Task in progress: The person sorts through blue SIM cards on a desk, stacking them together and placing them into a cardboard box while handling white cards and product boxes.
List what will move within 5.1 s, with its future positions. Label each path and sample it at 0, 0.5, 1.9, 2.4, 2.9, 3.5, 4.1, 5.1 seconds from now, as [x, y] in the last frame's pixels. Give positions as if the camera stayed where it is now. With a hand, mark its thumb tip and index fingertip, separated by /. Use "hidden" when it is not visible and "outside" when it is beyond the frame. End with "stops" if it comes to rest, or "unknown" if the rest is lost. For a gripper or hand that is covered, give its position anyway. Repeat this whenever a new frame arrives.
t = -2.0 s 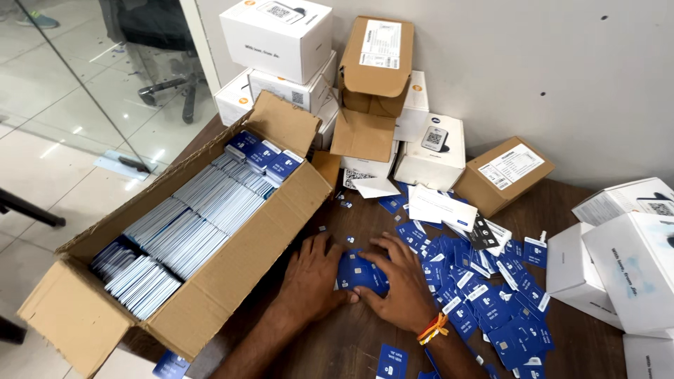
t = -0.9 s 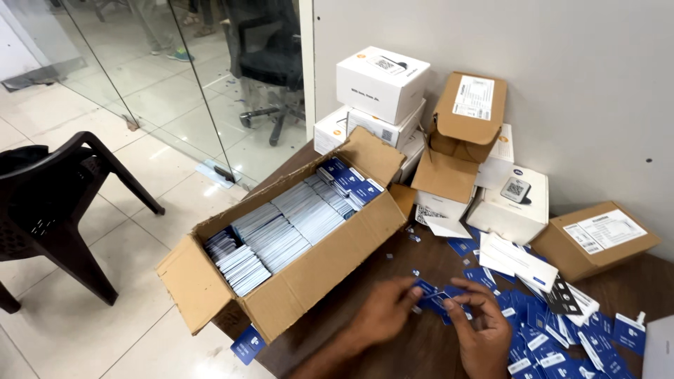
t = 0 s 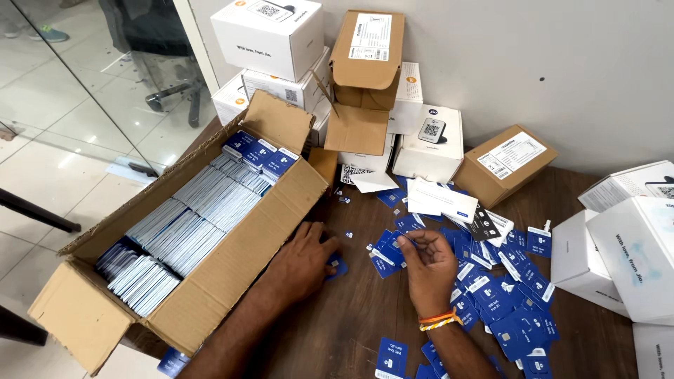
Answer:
stack of blue SIM cards: [388, 253] [388, 252] [393, 244] [367, 234] [384, 252] [390, 256] [391, 258] [354, 229]
left hand: [333, 271]/[336, 246] [323, 284]/[324, 259] [392, 230]/[401, 239] [375, 244]/[376, 225] [384, 267]/[375, 240] [391, 276]/[378, 246] [389, 277]/[381, 246] [362, 227]/[373, 211]
right hand: [401, 241]/[408, 236] [400, 242]/[405, 239] [397, 236]/[423, 210] [391, 271]/[410, 215] [389, 271]/[402, 224] [391, 276]/[397, 240] [389, 276]/[401, 245] [409, 235]/[437, 197]

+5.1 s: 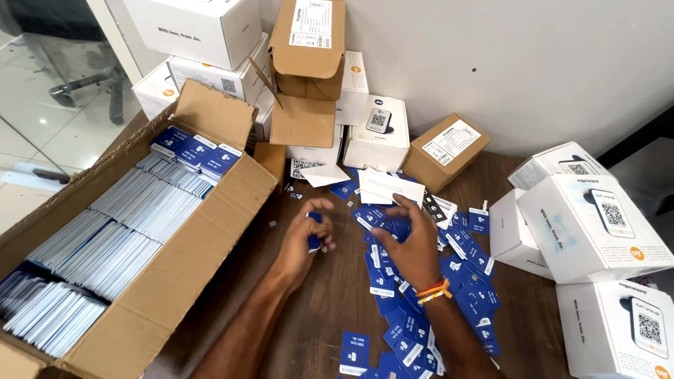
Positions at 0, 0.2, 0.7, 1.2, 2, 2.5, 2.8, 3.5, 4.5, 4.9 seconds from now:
stack of blue SIM cards: [314, 231] [313, 229] [316, 228] [329, 247] [332, 239] [358, 243] [359, 260] [348, 254] [331, 240] [355, 257]
left hand: [322, 228]/[332, 211] [319, 226]/[325, 214] [327, 221]/[333, 214] [327, 214]/[343, 219] [351, 231]/[355, 221] [363, 236]/[373, 232] [370, 241]/[378, 239] [358, 250]/[360, 227] [357, 245]/[341, 218] [350, 226]/[354, 220]
right hand: [370, 232]/[395, 193] [363, 231]/[394, 188] [380, 225]/[381, 200] [333, 276]/[366, 223] [386, 279]/[369, 237] [361, 239]/[371, 218] [389, 274]/[425, 225] [433, 257]/[432, 239] [407, 250]/[405, 240] [391, 251]/[390, 240]

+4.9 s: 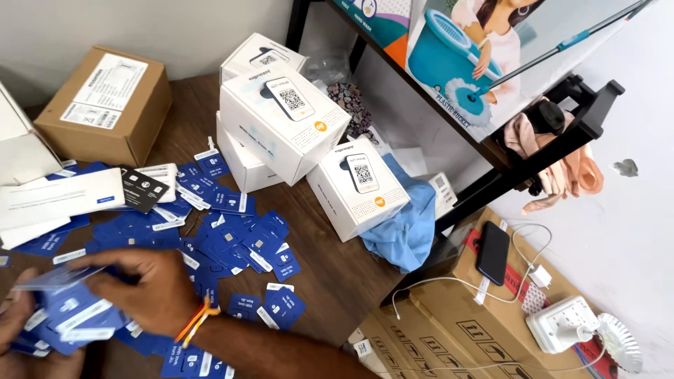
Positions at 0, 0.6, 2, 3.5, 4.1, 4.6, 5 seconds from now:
stack of blue SIM cards: [58, 321] [79, 315] [74, 331] [75, 324] [61, 325] [21, 312] [19, 317]
left hand: [29, 286]/[43, 270] [72, 282]/[86, 256] [38, 298]/[71, 276] [86, 310]/[107, 276] [61, 313]/[78, 289] [55, 292]/[45, 280] [29, 295]/[43, 278]
right hand: [93, 284]/[83, 272] [78, 300]/[73, 292] [98, 327]/[41, 327] [72, 375]/[70, 243] [62, 373]/[70, 239] [130, 271]/[141, 229] [133, 224]/[124, 204]

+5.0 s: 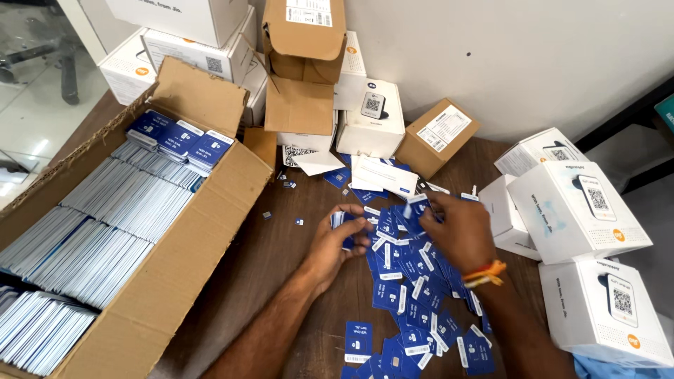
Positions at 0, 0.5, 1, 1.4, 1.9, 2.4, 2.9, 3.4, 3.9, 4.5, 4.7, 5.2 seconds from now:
stack of blue SIM cards: [343, 227] [364, 233] [346, 234] [361, 248] [364, 244] [362, 249] [365, 243] [354, 236] [366, 245] [360, 241] [359, 238] [345, 236]
left hand: [360, 220]/[362, 213] [364, 218]/[370, 213] [358, 215]/[363, 208] [361, 215]/[380, 229] [354, 215]/[381, 225] [353, 216]/[379, 222] [362, 219]/[380, 211] [353, 216]/[360, 207] [354, 218]/[378, 225] [361, 225]/[370, 212] [365, 227]/[368, 211] [340, 212]/[344, 206]
right hand: [424, 213]/[424, 197] [387, 234]/[392, 219] [359, 260]/[407, 200] [353, 277]/[396, 198] [353, 269]/[395, 199] [347, 280]/[386, 208] [362, 271]/[381, 210] [360, 265]/[368, 252] [391, 244]/[381, 242] [355, 262]/[368, 246] [360, 256]/[371, 246] [360, 259]/[365, 254]

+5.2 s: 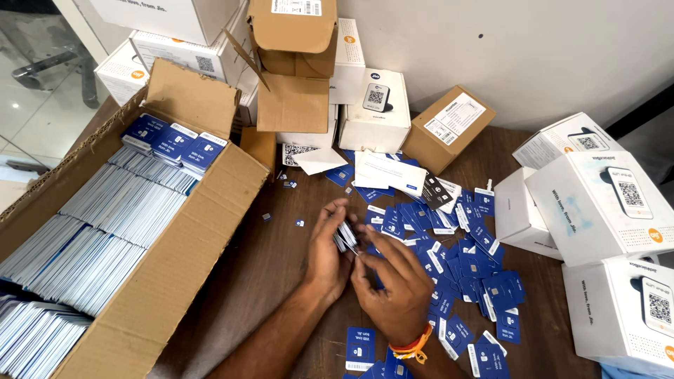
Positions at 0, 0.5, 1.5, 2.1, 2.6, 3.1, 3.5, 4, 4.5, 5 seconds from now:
stack of blue SIM cards: [345, 236] [358, 239] [363, 241] [355, 236] [350, 230] [355, 233] [356, 236] [360, 241] [331, 225] [329, 222]
left hand: [340, 210]/[346, 203] [342, 208]/[368, 208] [357, 213]/[370, 220] [346, 211]/[362, 205] [345, 223]/[356, 199] [348, 219]/[356, 198] [348, 221]/[360, 200] [347, 210]/[377, 217] [332, 210]/[334, 191] [342, 217]/[337, 189]
right hand: [360, 261]/[365, 256] [386, 239]/[385, 227] [358, 255]/[363, 247] [356, 256]/[360, 248] [389, 250]/[395, 242] [361, 261]/[365, 244] [371, 254]/[369, 238] [379, 248]/[372, 237] [412, 231]/[435, 198] [384, 267]/[394, 176]

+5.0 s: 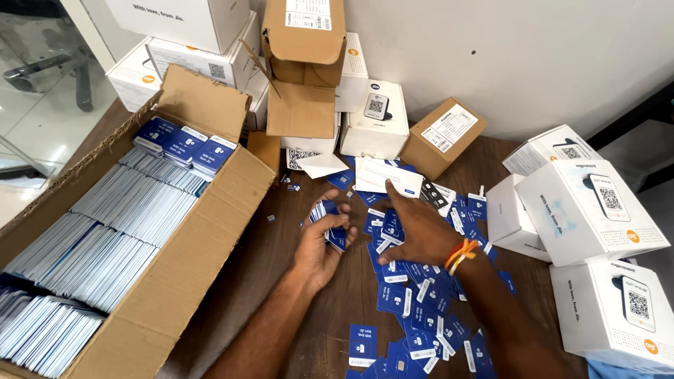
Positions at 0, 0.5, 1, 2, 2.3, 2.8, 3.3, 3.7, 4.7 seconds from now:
stack of blue SIM cards: [329, 223] [334, 228] [334, 229] [365, 245] [362, 247] [364, 253] [376, 259] [361, 245] [360, 241]
left hand: [342, 218]/[336, 192] [344, 216]/[343, 197] [348, 217]/[348, 199] [350, 214]/[367, 227] [348, 219]/[360, 221] [345, 214]/[370, 228] [369, 227]/[384, 226] [349, 213]/[362, 211] [349, 214]/[359, 208]
right hand: [382, 266]/[390, 179] [387, 273]/[371, 208] [381, 261]/[382, 230] [373, 238]/[373, 222] [364, 229]/[367, 219] [382, 223]/[375, 210] [392, 227]/[384, 216] [354, 293]/[387, 205] [350, 268]/[375, 216]

